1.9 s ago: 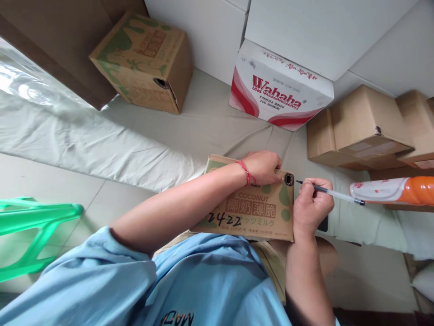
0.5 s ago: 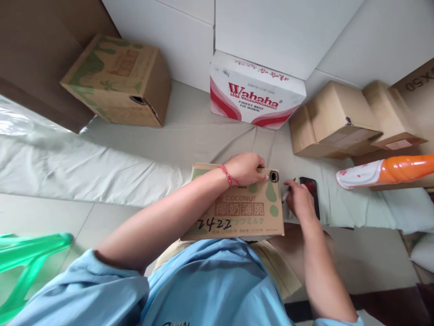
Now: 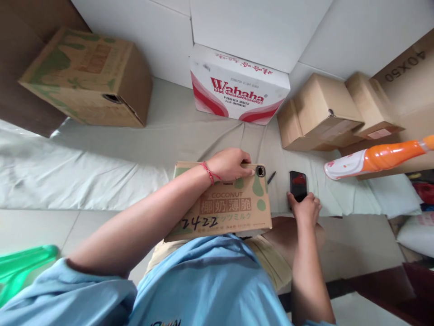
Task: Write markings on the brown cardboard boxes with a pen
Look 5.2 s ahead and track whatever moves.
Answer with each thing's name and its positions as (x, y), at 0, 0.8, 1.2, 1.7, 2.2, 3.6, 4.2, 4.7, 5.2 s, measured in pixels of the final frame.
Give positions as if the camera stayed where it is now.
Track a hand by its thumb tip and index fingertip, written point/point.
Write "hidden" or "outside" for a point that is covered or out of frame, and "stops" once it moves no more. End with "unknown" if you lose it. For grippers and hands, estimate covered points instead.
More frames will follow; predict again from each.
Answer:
coconut-print cardboard box marked 2422: (222, 203) (220, 202) (217, 203) (221, 201) (221, 201) (143, 219) (110, 185) (76, 151) (51, 148)
black smartphone: (298, 188) (285, 220) (262, 214) (288, 214) (299, 197) (302, 200) stops
left hand: (251, 173)/(248, 172) (252, 173)/(247, 171) (247, 175)/(248, 172) (252, 173)/(247, 170) (251, 173)/(246, 171) (110, 200)/(127, 201) unknown
right hand: (289, 194)/(305, 196) (264, 230)/(293, 210) (245, 221)/(276, 205) (268, 217)/(297, 205) (288, 198)/(306, 197) (219, 189)/(213, 193) (244, 202)/(240, 205) (254, 210)/(250, 215) (257, 225)/(251, 231)

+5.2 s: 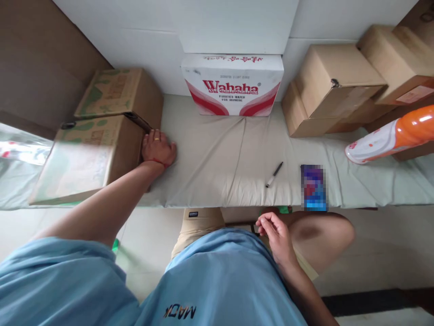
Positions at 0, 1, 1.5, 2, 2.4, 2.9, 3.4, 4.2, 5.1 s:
plain brown box with torn corner: (339, 83) (339, 83) (339, 83) (339, 83) (327, 81) (336, 84) (300, 116) (235, 175) (216, 191)
left hand: (178, 141)/(165, 132) (150, 188)/(150, 204) (92, 198)/(93, 202) (166, 181)/(164, 184) (170, 182)/(171, 186) (172, 184)/(172, 186) (169, 180)/(173, 182) (195, 200)/(197, 172) (182, 197)/(198, 194)
right hand: (261, 216)/(258, 223) (269, 207)/(265, 213) (276, 206)/(274, 211) (340, 115)/(346, 104) (328, 91)/(338, 88) (343, 88)/(352, 81) unknown

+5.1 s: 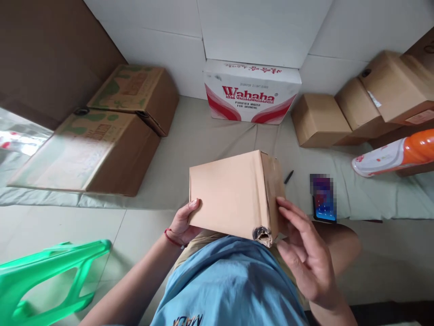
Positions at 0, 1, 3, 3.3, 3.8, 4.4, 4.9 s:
black ballpoint pen: (288, 178) (288, 178) (288, 178) (285, 175) (301, 176) (311, 212) (298, 213)
plain brown box with torn corner: (236, 197) (272, 203) (239, 188) (239, 188) (240, 184) stops
left hand: (198, 202)/(212, 198) (228, 233)/(226, 185) (186, 206)/(186, 210) (242, 221)/(254, 220) (257, 214)/(270, 203) (260, 213)/(269, 199) (260, 213)/(269, 199)
right hand: (281, 245)/(282, 209) (310, 221)/(312, 205) (293, 199)/(285, 197) (288, 183)/(280, 177) (303, 181)/(304, 181) (290, 215)/(289, 213) (278, 212)/(276, 210)

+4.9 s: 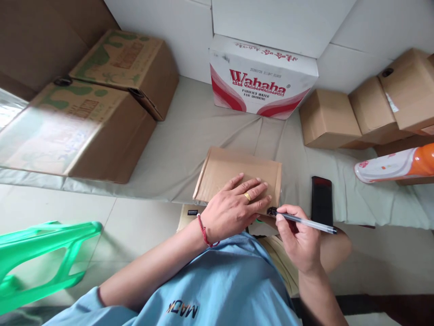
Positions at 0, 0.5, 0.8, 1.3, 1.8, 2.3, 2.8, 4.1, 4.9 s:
black ballpoint pen: (304, 221) (308, 222) (309, 224) (313, 228) (313, 229) (304, 225) (305, 227) (294, 192) (294, 192)
black smartphone: (322, 200) (322, 200) (322, 200) (322, 200) (322, 200) (322, 200) (322, 200) (322, 200) (319, 211)
left hand: (260, 213)/(270, 200) (259, 212)/(270, 200) (259, 212)/(270, 200) (260, 212)/(270, 200) (260, 212)/(270, 201) (261, 213)/(270, 200) (261, 212)/(270, 200) (230, 207)/(240, 184) (231, 211)/(243, 166)
right hand: (279, 215)/(277, 213) (281, 213)/(280, 211) (284, 216)/(283, 212) (285, 217)/(283, 214) (285, 218)/(283, 217) (276, 219)/(275, 217) (277, 218)/(276, 214) (301, 197)/(307, 196) (307, 216)/(324, 215)

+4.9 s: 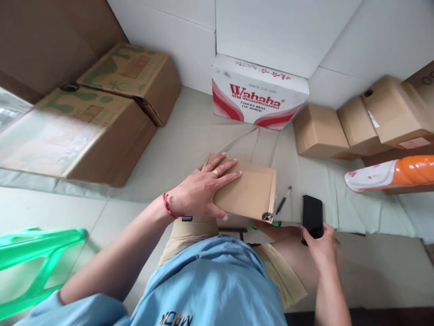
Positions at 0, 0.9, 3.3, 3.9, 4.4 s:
black smartphone: (313, 218) (282, 245) (314, 202) stops
plain brown box with torn corner: (241, 188) (242, 186) (100, 46) stops
small plain brown taped box: (320, 132) (320, 132) (320, 132) (320, 128) (304, 145)
right hand: (301, 224)/(318, 223) (269, 257)/(298, 233) (336, 195)/(335, 193) (314, 135)/(349, 131) unknown

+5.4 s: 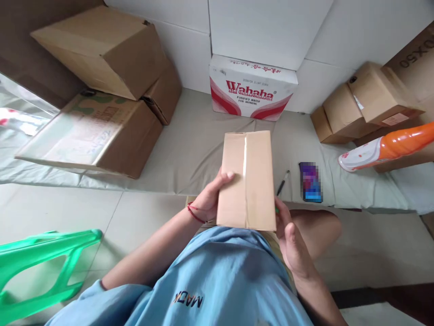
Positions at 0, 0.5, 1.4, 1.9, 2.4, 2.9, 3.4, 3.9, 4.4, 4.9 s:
black ballpoint pen: (283, 183) (283, 183) (283, 183) (283, 183) (283, 183) (284, 183) (284, 183) (285, 183) (306, 181) (348, 176)
small plain brown taped box: (247, 180) (248, 173) (258, 160) (276, 152) (277, 142) (306, 151) (267, 168) (226, 162) (261, 172) (261, 172)
left hand: (235, 173)/(246, 168) (230, 171)/(247, 178) (246, 188)/(245, 166) (238, 168)/(240, 162) (243, 138)/(246, 136) (247, 163)/(258, 154) (223, 164)/(232, 162) (190, 178)/(183, 152) (256, 200)/(260, 191) (274, 204)/(283, 183)

